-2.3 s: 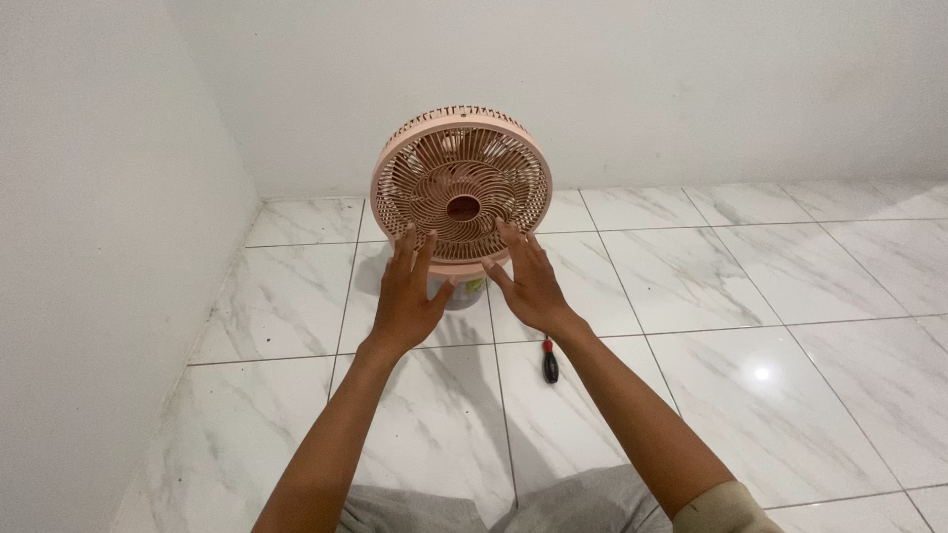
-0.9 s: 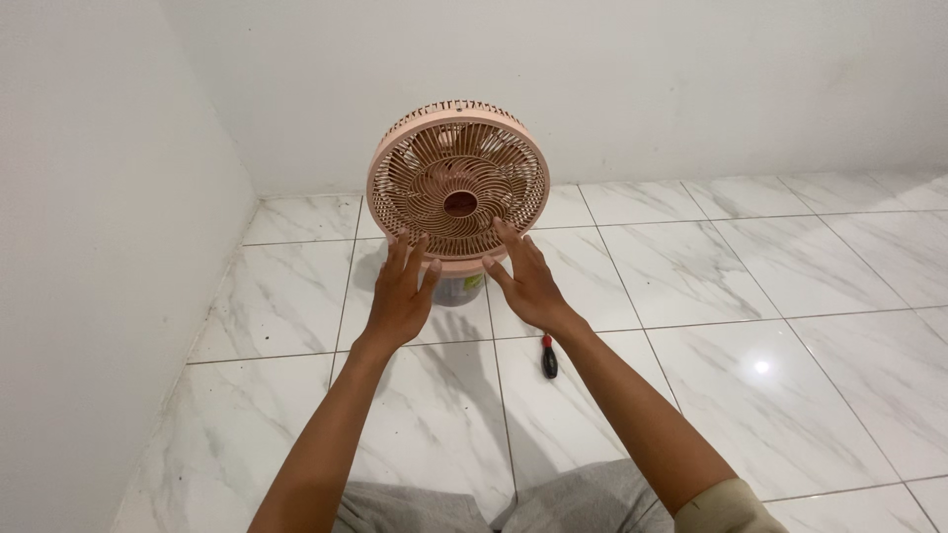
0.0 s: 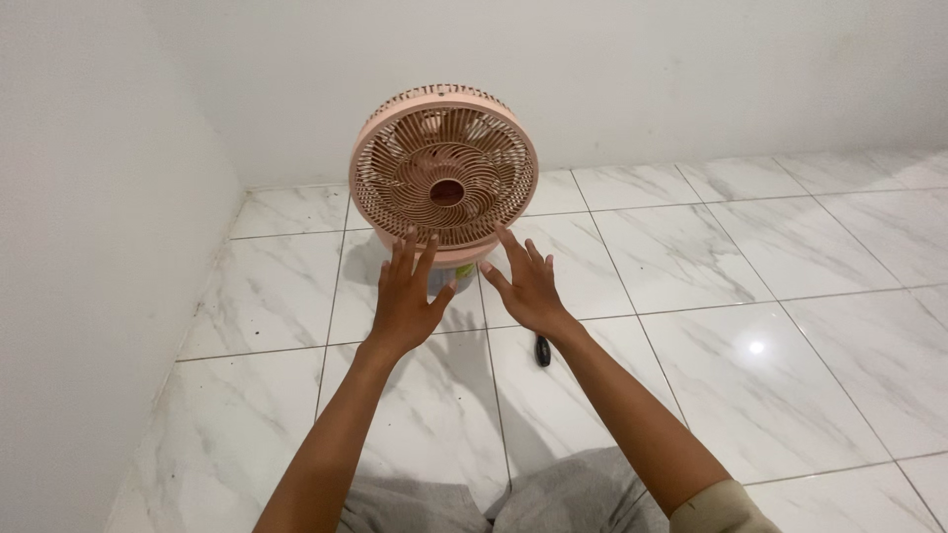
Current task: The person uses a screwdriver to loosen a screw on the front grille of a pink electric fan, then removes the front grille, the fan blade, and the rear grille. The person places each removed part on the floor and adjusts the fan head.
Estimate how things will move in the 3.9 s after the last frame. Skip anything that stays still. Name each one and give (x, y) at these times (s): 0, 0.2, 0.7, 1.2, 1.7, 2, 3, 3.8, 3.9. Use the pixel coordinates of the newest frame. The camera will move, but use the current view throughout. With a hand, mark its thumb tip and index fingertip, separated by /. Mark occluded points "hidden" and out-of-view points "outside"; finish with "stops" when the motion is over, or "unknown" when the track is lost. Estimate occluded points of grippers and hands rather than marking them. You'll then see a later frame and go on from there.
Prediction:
black and red screwdriver: (542, 345) (542, 345) (542, 345) (542, 345) (541, 339) (543, 340) (572, 301) (533, 285) (524, 285)
left hand: (453, 285)/(433, 235) (467, 295)/(447, 249) (512, 326)/(498, 289) (524, 357)/(512, 350) (538, 343)/(536, 348) (540, 339)/(537, 345) (572, 319)/(566, 298) (500, 287)/(498, 267) (491, 286)/(486, 272)
right hand: (482, 265)/(500, 225) (499, 272)/(515, 235) (550, 309)/(560, 284) (548, 349)/(558, 333) (545, 369)/(550, 349) (547, 375)/(552, 354) (586, 317)/(586, 310) (563, 287)/(560, 286) (555, 286)/(557, 281)

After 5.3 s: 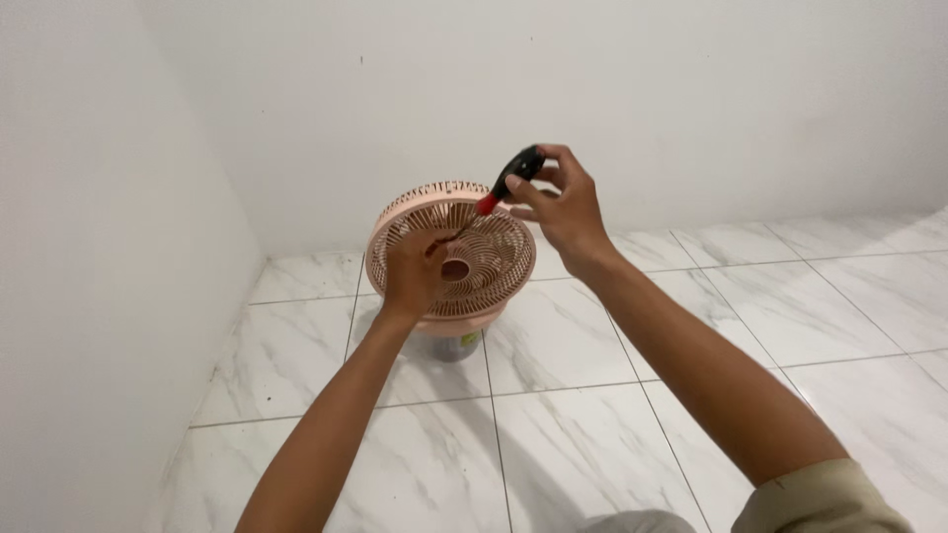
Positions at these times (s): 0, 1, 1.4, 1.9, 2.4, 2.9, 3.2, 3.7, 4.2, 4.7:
black and red screwdriver: (487, 204) (476, 112) (478, 115) (475, 116) (475, 116) (473, 115) (473, 116) (470, 118) stops
left hand: (449, 245)/(450, 231) (462, 165)/(463, 163) stops
right hand: (514, 179)/(528, 157) (487, 68)/(490, 40) (493, 67)/(495, 45) (491, 66)/(496, 46) (487, 67)/(489, 60) (485, 67)/(491, 55) (486, 67)/(491, 54) (477, 48)/(482, 46) (469, 49)/(479, 46) (470, 46)/(474, 42)

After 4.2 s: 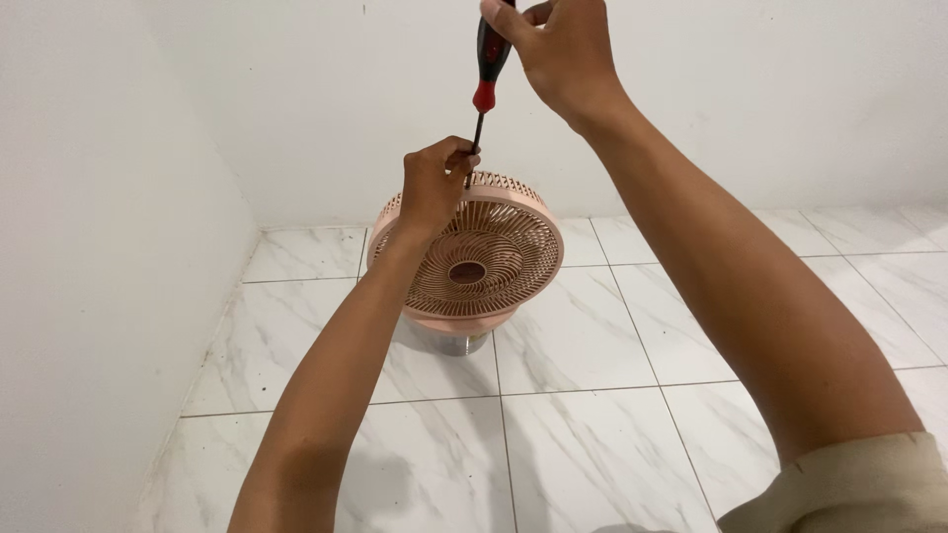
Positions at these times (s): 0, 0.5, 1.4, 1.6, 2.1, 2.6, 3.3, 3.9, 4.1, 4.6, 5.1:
right hand: (490, 6)/(502, 3) (491, 2)/outside (481, 9)/(480, 6) outside outside (500, 7)/outside outside outside outside outside (503, 4)/outside

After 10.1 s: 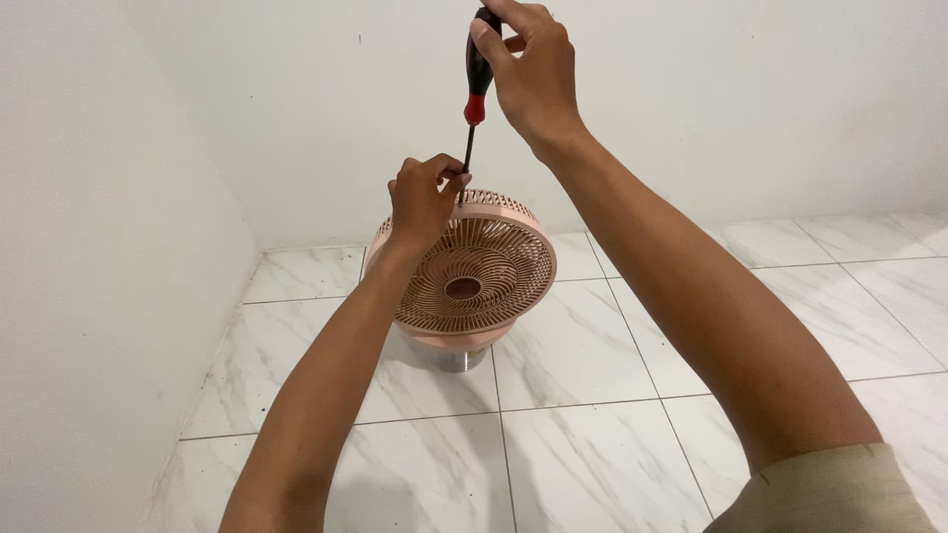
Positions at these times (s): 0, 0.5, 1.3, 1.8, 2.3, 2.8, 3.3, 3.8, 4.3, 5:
black and red screwdriver: (474, 110) (474, 105) (472, 114) (484, 103) (482, 114) (501, 199) (568, 298) (607, 360) (599, 402) (594, 437)
small metal screw: (459, 206) (458, 204) hidden hidden hidden (385, 124) (507, 193) (572, 268) (583, 329) (580, 377)
left hand: (468, 175)/(463, 178) (467, 175)/(467, 170) (472, 176)/(460, 178) (471, 163)/(459, 167) (435, 150)/(427, 141) (435, 174)/(431, 148) (532, 259)/(520, 238) (592, 348)/(588, 316) (586, 406)/(587, 398) (587, 442)/(583, 443)
right hand: (474, 28)/(478, 5) (492, 28)/(487, 6) (460, 59)/outside (481, 39)/(499, 1) (512, 78)/(543, 52) (530, 233)/(535, 208) (576, 331)/(576, 305) (610, 396)/(607, 372) (599, 434)/(597, 421) (597, 462)/(597, 456)

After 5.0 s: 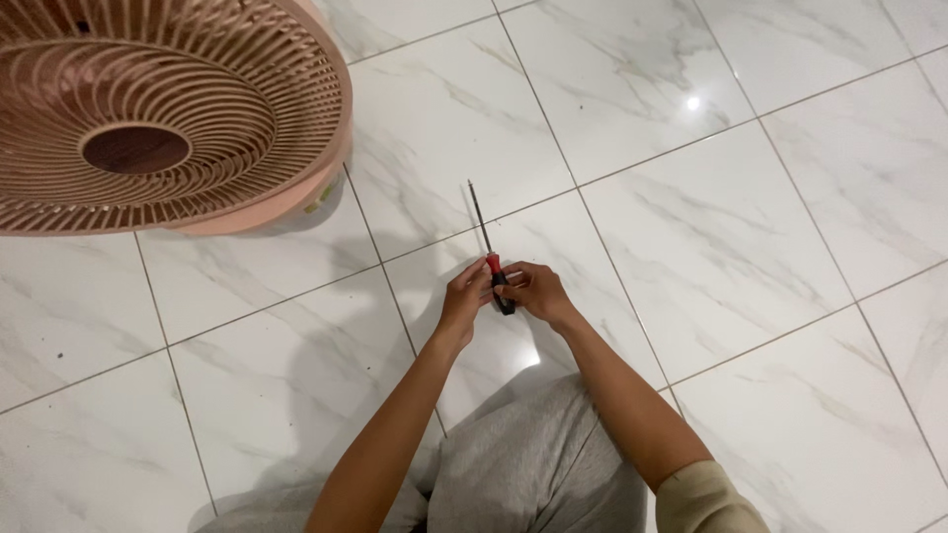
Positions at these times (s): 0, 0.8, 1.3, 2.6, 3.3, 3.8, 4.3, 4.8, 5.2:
left hand: (486, 266)/(486, 259) (491, 261)/(498, 254) (491, 264)/(496, 261) (246, 314)/(243, 261) outside outside outside outside outside
right hand: (498, 290)/(501, 277) (501, 286)/(507, 277) (499, 290)/(509, 273) (399, 286)/(417, 208) (203, 221)/(175, 85) (48, 64)/outside outside outside outside

